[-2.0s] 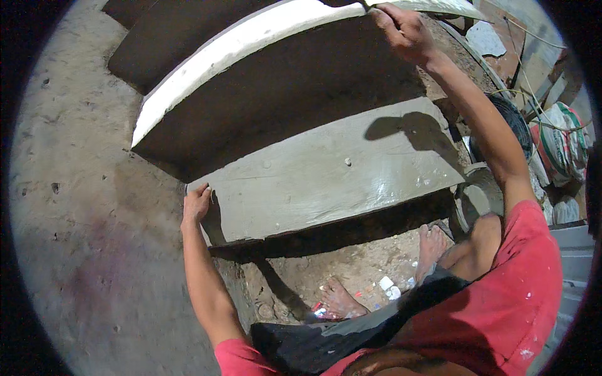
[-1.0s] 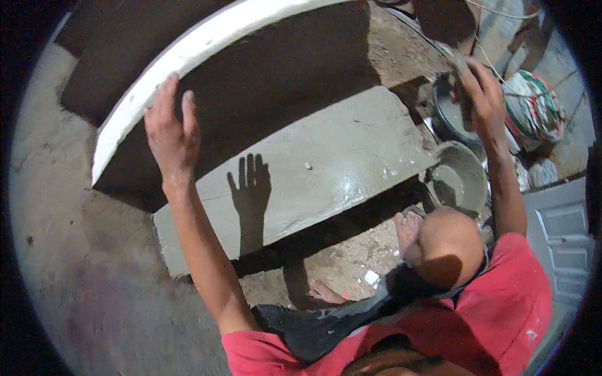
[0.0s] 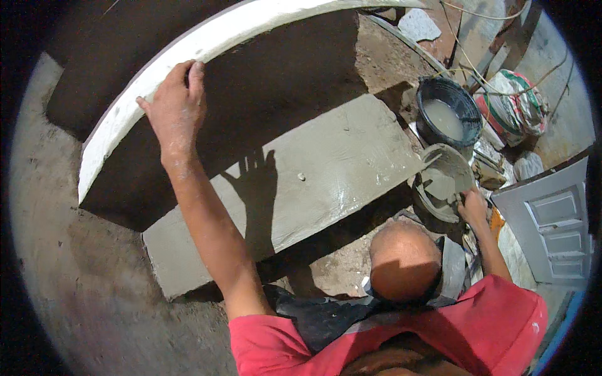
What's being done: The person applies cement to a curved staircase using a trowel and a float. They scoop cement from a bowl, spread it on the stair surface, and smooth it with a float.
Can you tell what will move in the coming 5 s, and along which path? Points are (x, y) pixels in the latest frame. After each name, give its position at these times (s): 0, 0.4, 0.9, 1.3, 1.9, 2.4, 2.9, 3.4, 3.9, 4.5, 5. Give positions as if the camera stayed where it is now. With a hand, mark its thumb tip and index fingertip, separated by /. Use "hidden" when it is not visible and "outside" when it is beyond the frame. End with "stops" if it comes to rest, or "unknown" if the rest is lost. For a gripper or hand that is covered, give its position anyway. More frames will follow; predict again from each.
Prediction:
steel trowel with wooden handle: (448, 191) (460, 187) (422, 100) (302, 45) (309, 50) (304, 66) (481, 151) (481, 191) (493, 197) (456, 181) (458, 178)
left hand: (199, 64)/(190, 65) (197, 65)/(190, 59) (196, 74)/(191, 65) (189, 86)/(189, 64) (182, 89)/(187, 65) (181, 85)/(187, 66) (170, 74)/(166, 46) (186, 81)/(176, 42) (220, 63)/(223, 34) (441, 208)/(440, 190) (422, 200)/(415, 194)
right hand: (460, 207)/(464, 196) (466, 206)/(473, 198) (448, 129)/(446, 115) (334, 49)/(323, 45) (330, 61)/(329, 62) (328, 72)/(329, 70) (482, 176)/(478, 182) (462, 223)/(459, 226) (459, 235)/(466, 232) (477, 206)/(478, 189) (483, 185)/(482, 171)

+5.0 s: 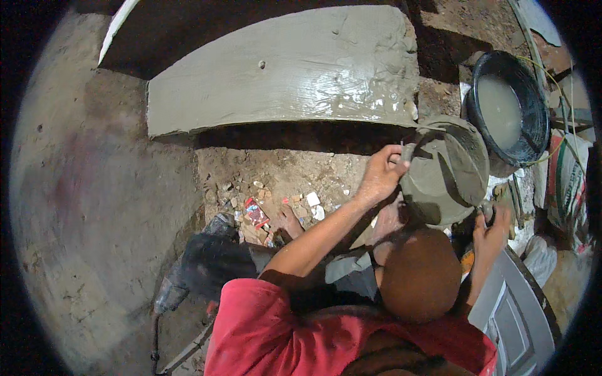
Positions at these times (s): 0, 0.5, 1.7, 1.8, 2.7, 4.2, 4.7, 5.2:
steel trowel with wooden handle: (468, 180) (468, 209) (458, 204) (466, 201) (389, 42) (365, 94) (381, 38) (306, 58)
cement-coated mortar bucket: (444, 171) (454, 190) (441, 179) (442, 176) (429, 175) stops
left hand: (408, 164)/(407, 152) (412, 189)/(411, 175) (409, 171)/(407, 157) (409, 168)/(406, 155) (394, 145)/(395, 145) (247, 70)/(248, 62) (188, 154)/(181, 145) (199, 168)/(192, 161)
right hand: (485, 215)/(497, 202) (479, 243)/(496, 235) (464, 239)/(468, 235) (469, 237)/(472, 233) (423, 81)/(432, 68) (390, 136)/(398, 113) (394, 56)/(410, 63) (322, 71)/(333, 60)

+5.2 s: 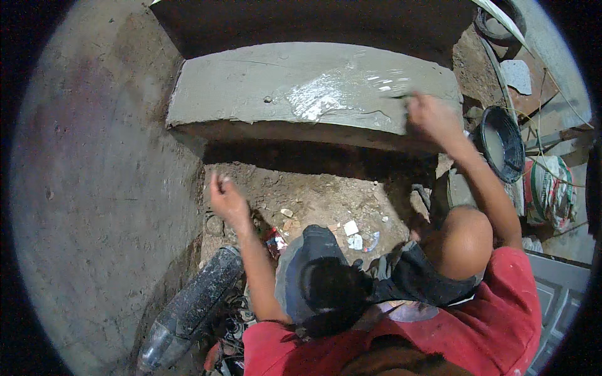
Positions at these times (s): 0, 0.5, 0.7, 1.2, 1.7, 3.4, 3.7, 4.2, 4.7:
steel trowel with wooden handle: (395, 89) (363, 129) (456, 120) (346, 148) (318, 128) (295, 109) (436, 121) (473, 209) (471, 191)
left hand: (226, 180)/(216, 171) (254, 109)/(261, 96) (253, 110)/(255, 102) (213, 136)/(206, 132) (285, 170)/(271, 154) (287, 152)/(273, 140) (289, 152)/(272, 138) (302, 154)/(283, 140) (321, 157)/(296, 141)
right hand: (412, 103)/(413, 97) (401, 149)/(404, 147) (467, 137)/(472, 135) (403, 165)/(406, 161) (347, 155)/(348, 136) (342, 130)/(345, 131) (457, 140)/(461, 143) (493, 237)/(503, 222) (488, 209)/(488, 198)

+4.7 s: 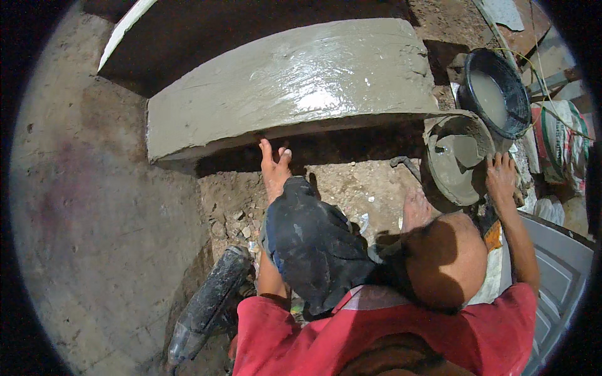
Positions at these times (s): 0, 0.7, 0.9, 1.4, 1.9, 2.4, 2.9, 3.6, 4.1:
steel trowel with wooden handle: (478, 149) (463, 169) (470, 172) (455, 62) outside outside (499, 163) (473, 169) (473, 169)
left hand: (288, 151)/(263, 141) (277, 152)/(254, 142) (277, 152)/(253, 143) (299, 151)/(274, 138) (310, 146)/(287, 137) (310, 150)/(285, 136) (297, 151)/(269, 141) (303, 157)/(276, 145) (297, 155)/(270, 143)
right hand: (493, 171)/(492, 158) (479, 194)/(486, 182) (482, 198)/(489, 187) (482, 104)/(481, 90) outside (420, 4)/outside (514, 183)/(517, 188) (481, 106)/(481, 98) (491, 97)/(493, 92)

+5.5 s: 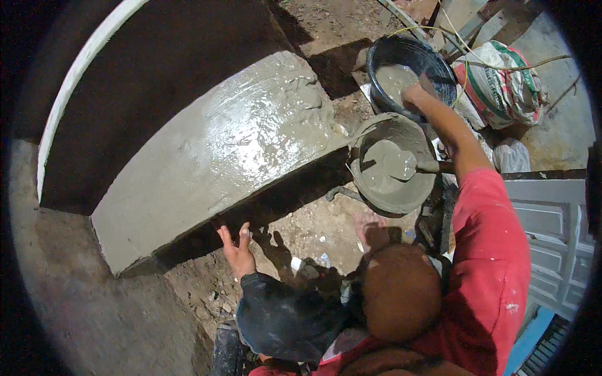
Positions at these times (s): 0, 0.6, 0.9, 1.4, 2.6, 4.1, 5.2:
small wet brush: hidden (403, 79) (401, 73) (429, 77) (105, 178) (105, 148) (195, 75)
left hand: (243, 229)/(223, 225) (238, 228)/(221, 225) (238, 230)/(218, 225) (238, 227)/(214, 225) (121, 251)/(112, 241) (121, 226)/(124, 221) (123, 223)/(122, 213)
right hand: (400, 97)/(403, 92) (408, 70)/(402, 71) (398, 72)/(395, 73) (430, 71)/(434, 67) (109, 178)/(106, 179) (106, 154)/(106, 137) (185, 76)/(184, 67)

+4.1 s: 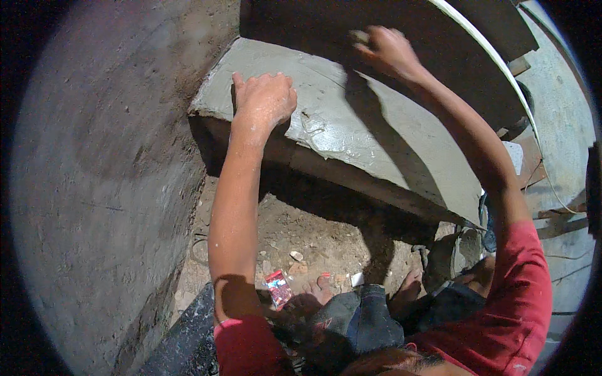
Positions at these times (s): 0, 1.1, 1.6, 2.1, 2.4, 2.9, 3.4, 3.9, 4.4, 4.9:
small wet brush: (359, 39) (445, 108) (408, 32) (305, 30) (332, 55) (455, 122) (251, 32) (261, 35) (260, 44) (441, 120)
right hand: (357, 44)/(370, 39) (442, 101)/(446, 96) (394, 29)/(398, 22) (314, 19)/(320, 24) (329, 45)/(336, 51) (456, 117)/(462, 117) (253, 15)/(260, 20) (264, 19)/(269, 26) (260, 29)/(267, 34) (440, 110)/(445, 117)

